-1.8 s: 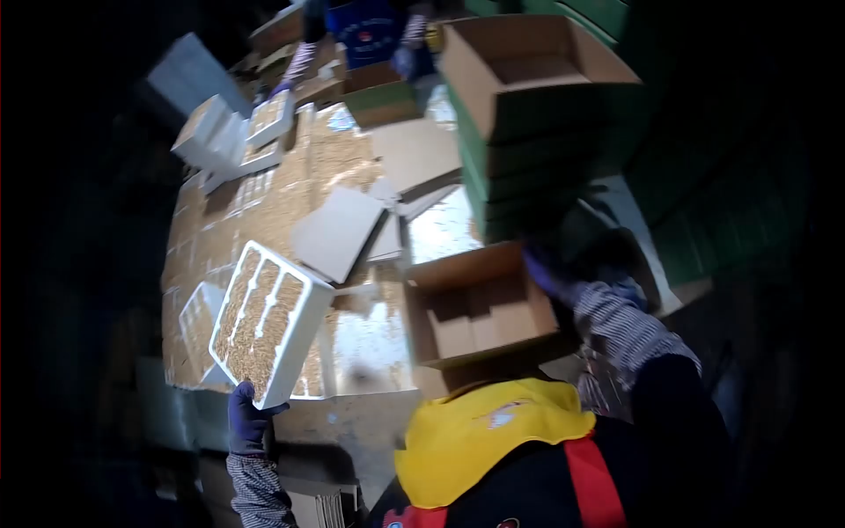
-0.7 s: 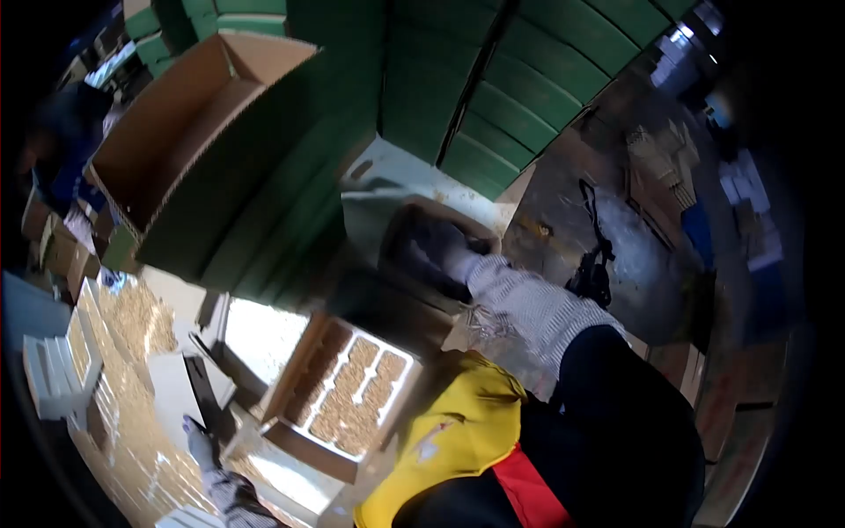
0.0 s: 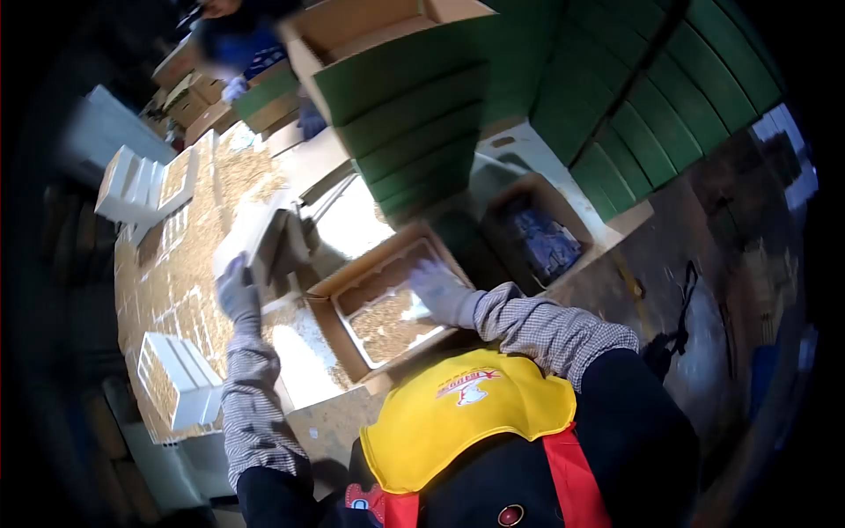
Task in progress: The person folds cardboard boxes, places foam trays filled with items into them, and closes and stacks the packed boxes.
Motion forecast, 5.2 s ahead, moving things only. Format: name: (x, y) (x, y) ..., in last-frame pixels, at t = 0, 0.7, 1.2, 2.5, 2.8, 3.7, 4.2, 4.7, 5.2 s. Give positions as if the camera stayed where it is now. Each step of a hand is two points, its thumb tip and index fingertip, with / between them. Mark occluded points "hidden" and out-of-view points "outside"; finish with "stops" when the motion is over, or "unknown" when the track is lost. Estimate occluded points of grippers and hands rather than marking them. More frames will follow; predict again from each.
green and brown cardboard box: (391, 304) (391, 304) (391, 304) (401, 291) (163, 188) (386, 19) stops
green and brown cardboard box: hidden hidden hidden hidden (417, 298) (417, 298) (412, 300) (398, 279) (416, 283)
creased cardboard sheet: (257, 244) (261, 210) (208, 242) (410, 305) hidden hidden hidden hidden hidden
plain cardboard sheet: hidden (298, 196) (328, 186) (319, 242) stops
left hand: (249, 277)/(243, 257) (226, 266)/(229, 254) (209, 285)/(211, 274) (360, 319)/(341, 305) (158, 282)/(159, 259) (394, 376)/(384, 346) (392, 377)/(384, 342) (298, 284)/(290, 269) (390, 322)/(362, 306)
right hand: (419, 305)/(408, 275) (328, 229)/(353, 156) (348, 207)/(343, 198) (443, 283)/(446, 267) (474, 49)/(469, 25) (497, 311)/(482, 293) (483, 307)/(468, 292) (464, 264)/(454, 262) (458, 293)/(447, 275)

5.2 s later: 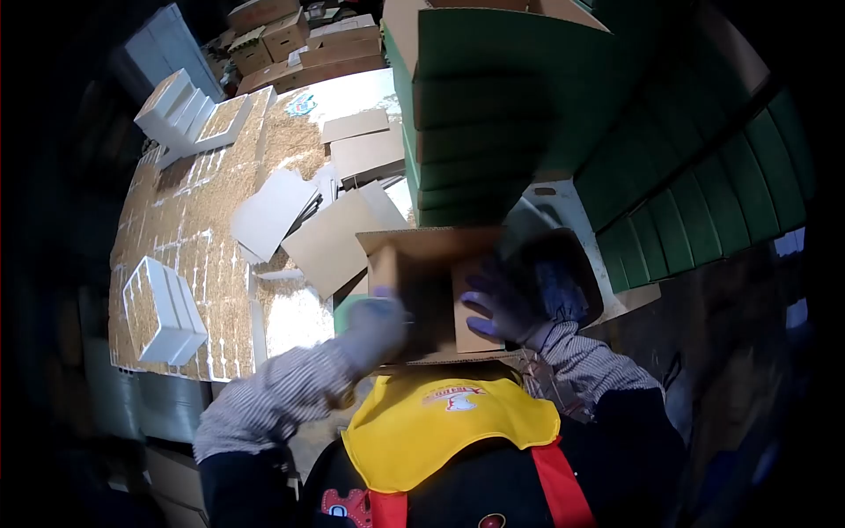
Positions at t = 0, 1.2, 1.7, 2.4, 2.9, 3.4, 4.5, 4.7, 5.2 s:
filled white foam tray: (148, 308) (148, 308) (183, 309) (447, 294) (468, 296) (468, 296) (468, 296) hidden hidden
creased cardboard sheet: (271, 214) (271, 214) (271, 214) (271, 214) (280, 204) (348, 217) (405, 282) (417, 297) (423, 298)
left hand: (404, 325)/(380, 302) (200, 320)/(215, 318) (180, 363)/(190, 351) (393, 332)/(383, 324) (319, 246)/(313, 226) (306, 230)/(311, 223) (391, 327)/(405, 323) (392, 350)/(409, 337) (389, 304)/(382, 309)
right hand: (473, 318)/(468, 298) (497, 250)/(502, 225) (482, 261)/(478, 244) (475, 244)/(465, 243) (550, 270)/(550, 263) (573, 278)/(566, 271) (472, 268)/(464, 248) (435, 322)/(417, 299) (474, 286)/(468, 277)

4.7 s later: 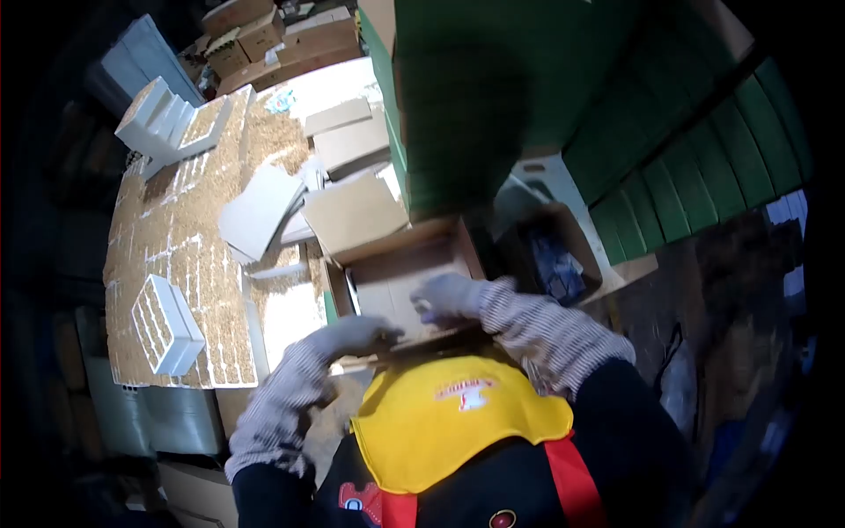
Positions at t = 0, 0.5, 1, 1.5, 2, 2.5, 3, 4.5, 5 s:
green and brown cardboard box: (407, 284) (413, 287) (182, 89) outside stops
filled white foam tray: (158, 323) (158, 323) (158, 323) (158, 323) (158, 323) (158, 323) (158, 323) (156, 322) (245, 319)
left hand: (386, 344)/(401, 329) (379, 297)/(374, 303) (160, 146)/(189, 140) outside/(384, 5) (382, 357)/(372, 322) (370, 362)/(368, 321) (313, 270)/(308, 243) (171, 334)/(180, 338) (212, 376)/(216, 359)
right hand: (427, 312)/(407, 290) (464, 272)/(457, 263) (561, 39)/(566, 25) (557, 39)/(559, 21) (478, 313)/(479, 289) (480, 332)/(464, 302) (490, 261)/(474, 252) (445, 230)/(452, 217) (431, 226)/(427, 224)

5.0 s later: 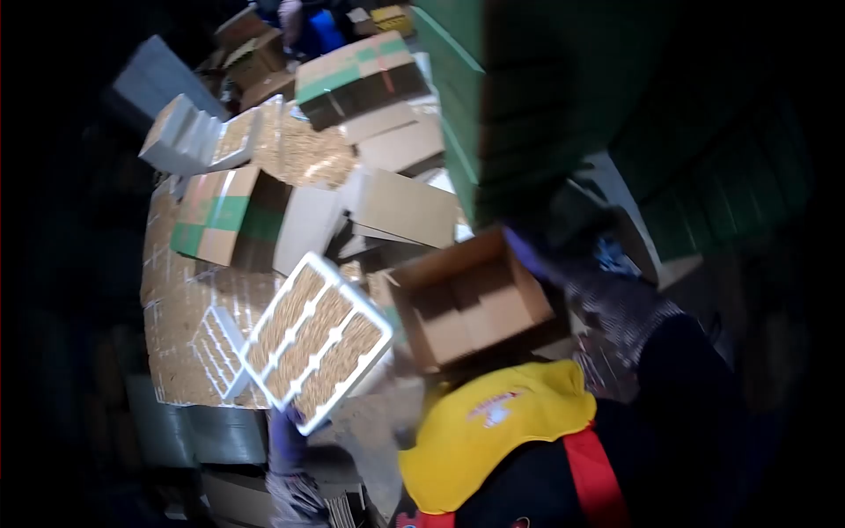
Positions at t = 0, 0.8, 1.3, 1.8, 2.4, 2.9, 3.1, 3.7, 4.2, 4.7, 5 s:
green and brown cardboard box: (469, 300) (477, 302) (479, 306) (479, 306) (479, 306) (463, 302) (251, 174) outside hidden hidden hidden
green and brown cardboard box: hidden hidden hidden hidden hidden hidden (573, 288) (573, 288) (481, 292) (503, 285) (507, 303)
filled white foam tray: (317, 343) (456, 320) (456, 320) (456, 320) hidden hidden hidden hidden hidden hidden hidden
plain cardboard sheet: (403, 207) (403, 207) (432, 213) (455, 255) (490, 306) (470, 317) hidden hidden hidden hidden hidden
left hand: (296, 409)/(297, 390) (423, 241)/(412, 222) (398, 217)/(411, 197) (435, 311)/(445, 278) (431, 321)/(432, 308) (410, 331)/(414, 324) (253, 258)/(271, 236) outside (438, 358)/(441, 332) (432, 284)/(409, 276) (496, 378)/(484, 341)
right hand: (501, 235)/(494, 233) (540, 227)/(533, 233) (616, 266)/(618, 267) (521, 296)/(507, 274) (521, 284)/(506, 267) (551, 258)/(543, 230) (696, 36)/(677, 16) (661, 24)/(681, 6) (556, 326)/(541, 306) (569, 308)/(573, 309) (544, 298)/(534, 275)

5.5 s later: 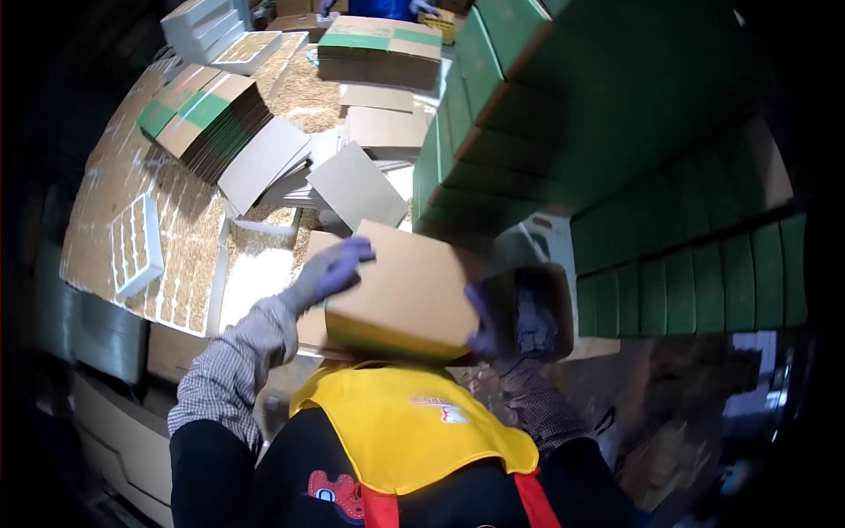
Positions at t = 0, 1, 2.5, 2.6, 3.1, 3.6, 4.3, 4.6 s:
green and brown cardboard box: (403, 293) (401, 301) (391, 307) (391, 307) (391, 307) (391, 307) outside hidden
filled white foam tray: (136, 244) (161, 303) (382, 318) (382, 318) (382, 318) hidden hidden hidden
grey cardboard sheet: (357, 185) (357, 185) (377, 195) (376, 174) (397, 257) (397, 307) hidden hidden
left hand: (355, 269)/(369, 257) (170, 348)/(172, 344) (347, 189)/(367, 179) (344, 179)/(364, 163) (352, 288)/(378, 264) (299, 294)/(297, 279) (160, 50)/(213, 52) unknown
right hand: (461, 326)/(472, 289) (451, 269)/(469, 242) (543, 304)/(546, 303) (538, 323)/(539, 323) (434, 298)/(440, 263) (476, 291)/(471, 272) (719, 96)/(716, 74) (740, 64)/(725, 35)

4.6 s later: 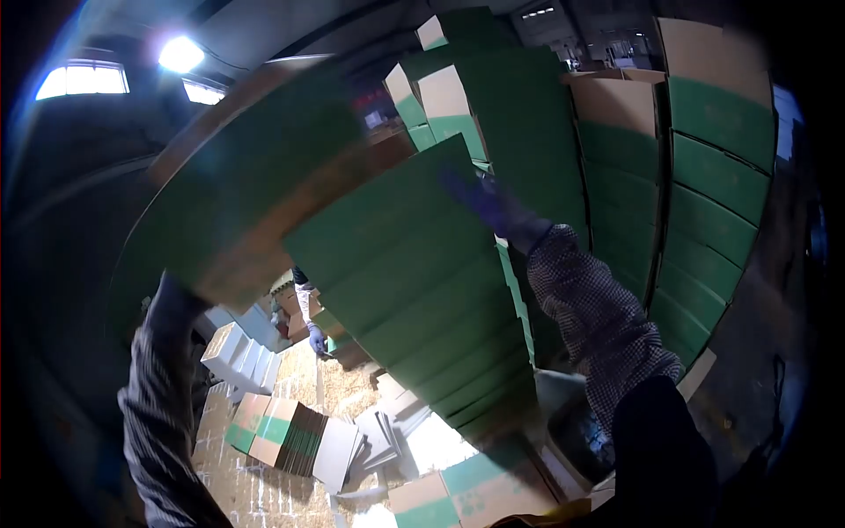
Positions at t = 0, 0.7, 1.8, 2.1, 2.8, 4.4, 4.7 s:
green and brown cardboard box: (469, 495) (469, 495) (469, 495) (469, 495) (470, 502) (454, 508) (469, 481)
stack of green cardboard boxes: (422, 297) (418, 324) (541, 271) (578, 237) (502, 321) stops
left hand: (226, 264)/(245, 272) (432, 457)/(426, 449) (539, 417)/(536, 397) (578, 387)/(578, 362) outside (387, 516)/(390, 503) (383, 492)/(382, 491)
right hand: (459, 183)/(440, 168) (524, 402)/(536, 380) (609, 349)/(625, 341) (624, 328)/(635, 323) (509, 515)/(518, 486) outside/(459, 501) (470, 456)/(469, 459)

